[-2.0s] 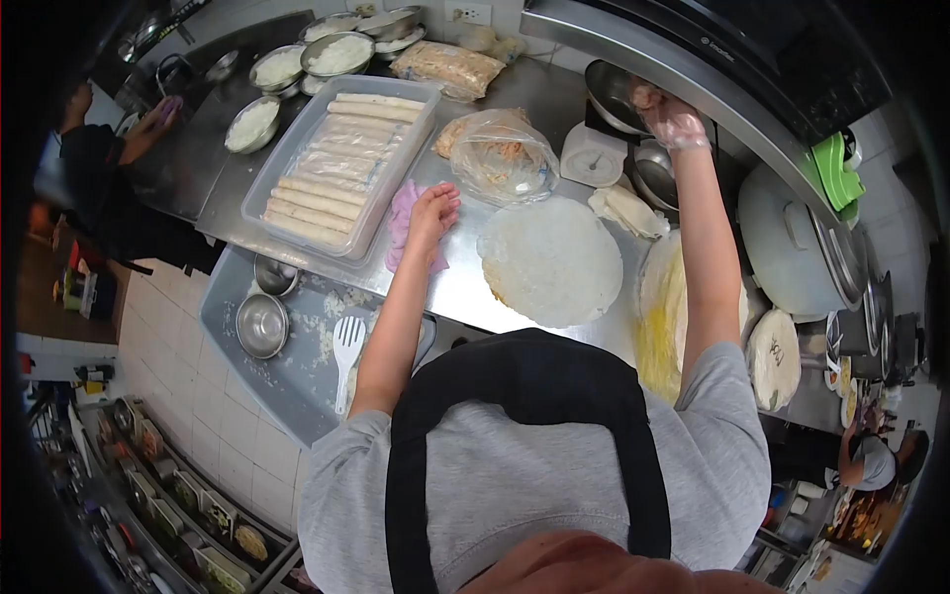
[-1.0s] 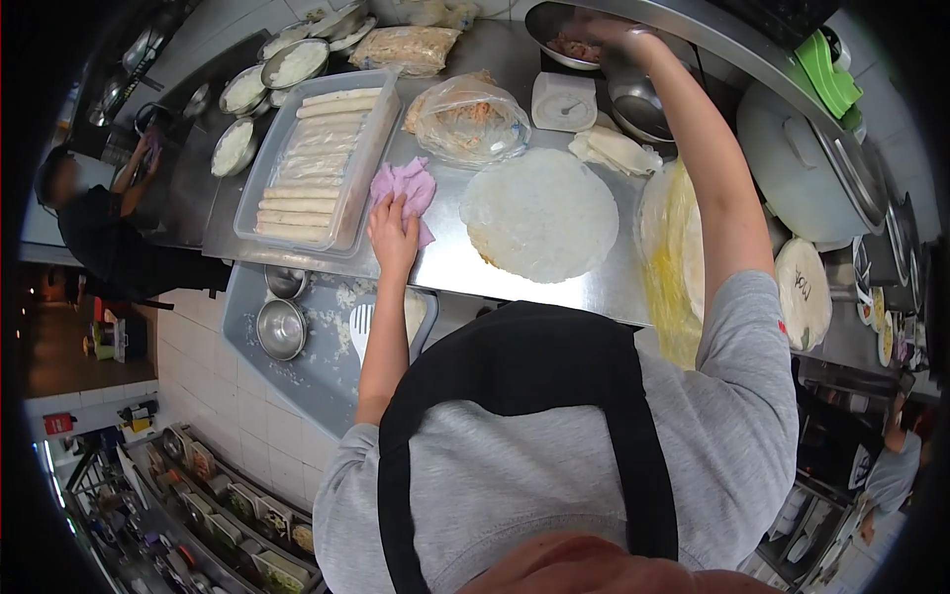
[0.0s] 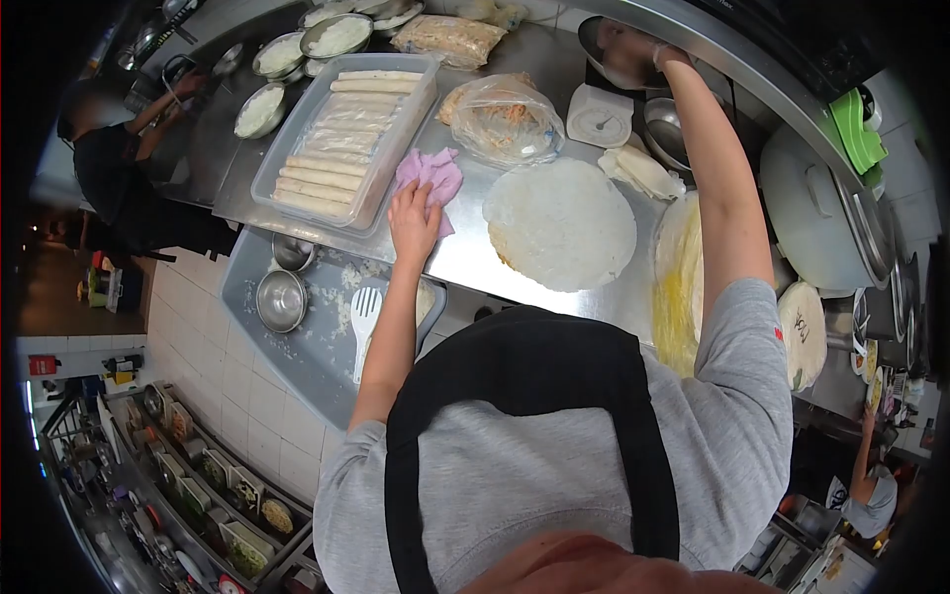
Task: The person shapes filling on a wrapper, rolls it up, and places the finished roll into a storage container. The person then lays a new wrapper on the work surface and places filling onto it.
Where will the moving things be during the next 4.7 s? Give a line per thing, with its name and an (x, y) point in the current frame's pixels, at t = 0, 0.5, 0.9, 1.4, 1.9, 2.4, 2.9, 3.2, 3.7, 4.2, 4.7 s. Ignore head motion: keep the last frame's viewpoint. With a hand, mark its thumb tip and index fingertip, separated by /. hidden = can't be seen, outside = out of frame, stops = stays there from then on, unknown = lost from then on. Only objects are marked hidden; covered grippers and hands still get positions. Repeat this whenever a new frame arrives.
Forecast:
portion of orange-pink filling: (622, 64) (622, 64) (622, 64) (622, 64) (622, 64) (615, 113) (606, 165) (569, 230) (550, 224) (549, 220) (530, 216)
steel weighing bowl: (620, 53) (620, 53) (620, 53) (620, 53) (620, 53) (627, 60) (643, 71) stops
left hand: (437, 204)/(429, 183) (437, 204)/(430, 184) (436, 204)/(428, 184) (433, 203)/(428, 194) (561, 74)/(545, 50) (591, 66)/(581, 30) (606, 58)/(600, 53) (528, 176)/(531, 162) (520, 276)/(524, 269) (518, 277)/(524, 268) (505, 271)/(512, 251)
right hand: (609, 27)/(612, 20) (626, 29)/(624, 23) (640, 44)/(625, 33) (528, 88)/(524, 90) (660, 75)/(655, 68) (594, 78)/(595, 63) (598, 160)/(595, 156) (573, 200)/(579, 191) (546, 237)/(549, 209) (548, 235)/(553, 209) (540, 258)/(533, 223)

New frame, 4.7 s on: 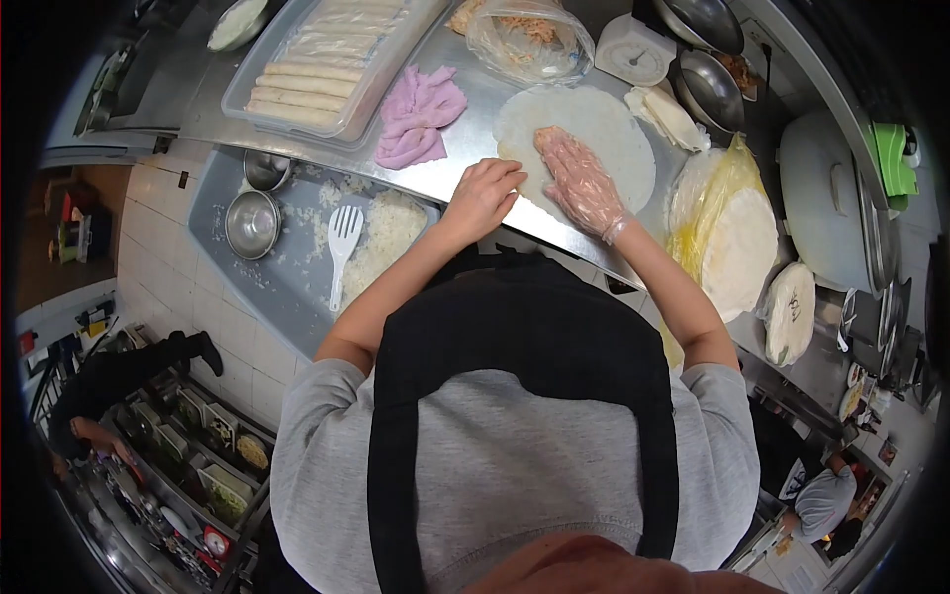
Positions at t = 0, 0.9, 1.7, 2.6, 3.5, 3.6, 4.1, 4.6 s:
left hand: (512, 197)/(524, 176) (509, 197)/(522, 175) (508, 178)/(515, 150) (519, 158)/(514, 106) (521, 166)/(504, 95) stops
right hand: (552, 188)/(549, 149) (533, 145)/(540, 127) (549, 145)/(556, 122) (558, 165)/(569, 135) (524, 135)/(531, 116) (518, 131)/(527, 112) (560, 169)/(572, 140) (573, 154)/(575, 138)

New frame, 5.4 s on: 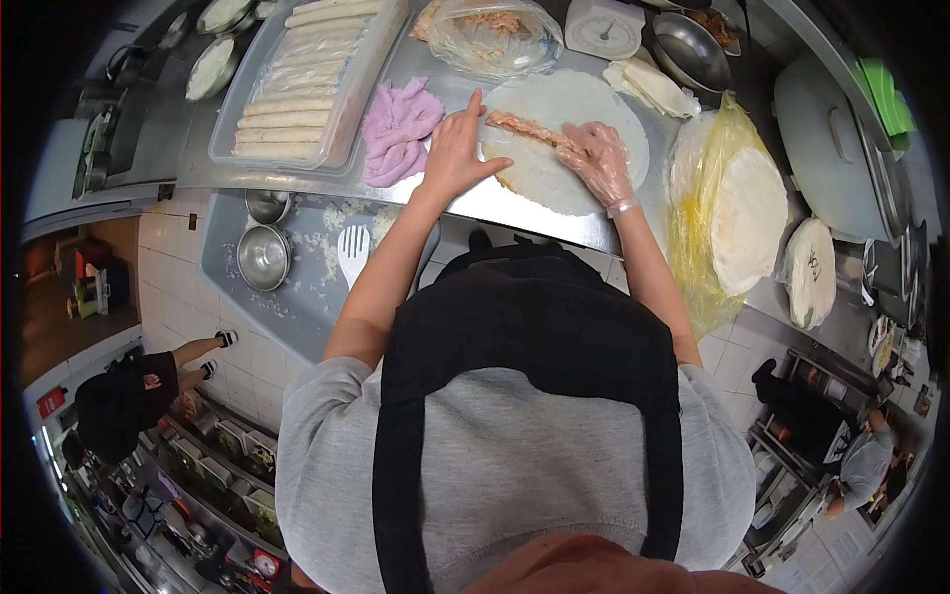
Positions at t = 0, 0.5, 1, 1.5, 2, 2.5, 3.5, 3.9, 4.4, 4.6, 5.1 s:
portion of orange-pink filling: (539, 134) (548, 137) (547, 137) (551, 140) (553, 142) (527, 130) (545, 135) (553, 140) (541, 134) (547, 138) (561, 144)
right hand: (566, 152)/(567, 131) (586, 163)/(590, 138) (578, 155)/(577, 135) (591, 163)/(601, 133) (602, 172)/(611, 145) (530, 137)/(530, 117) (563, 152)/(570, 141) (586, 167)/(594, 140) (551, 152)/(558, 134) (520, 138)/(526, 125) (496, 129)/(505, 116)

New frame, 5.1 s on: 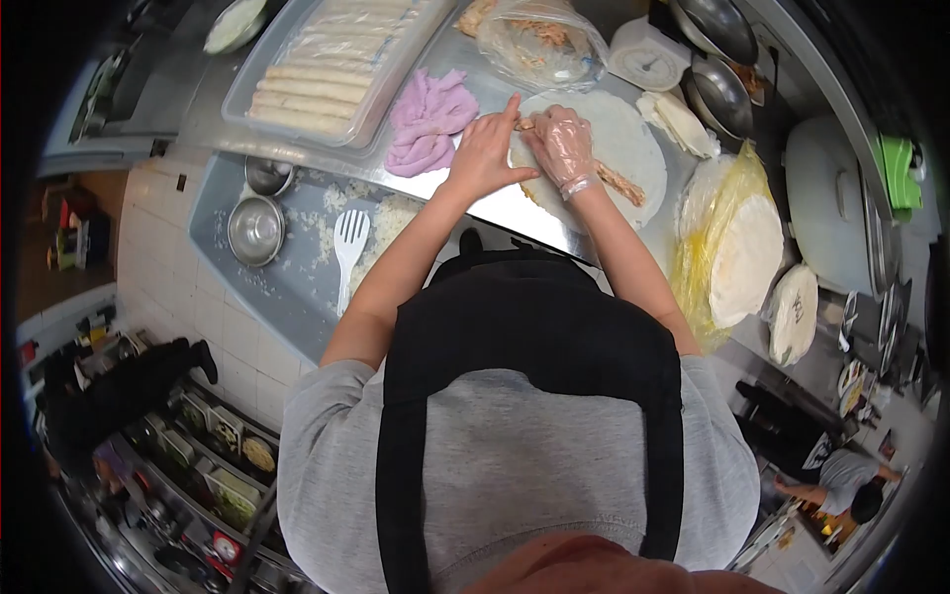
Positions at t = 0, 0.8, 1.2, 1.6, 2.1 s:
right hand: (528, 138)/(538, 126) (623, 198)/(633, 175) (634, 197)/(643, 178) (637, 211)/(644, 186) (588, 168)/(594, 149)

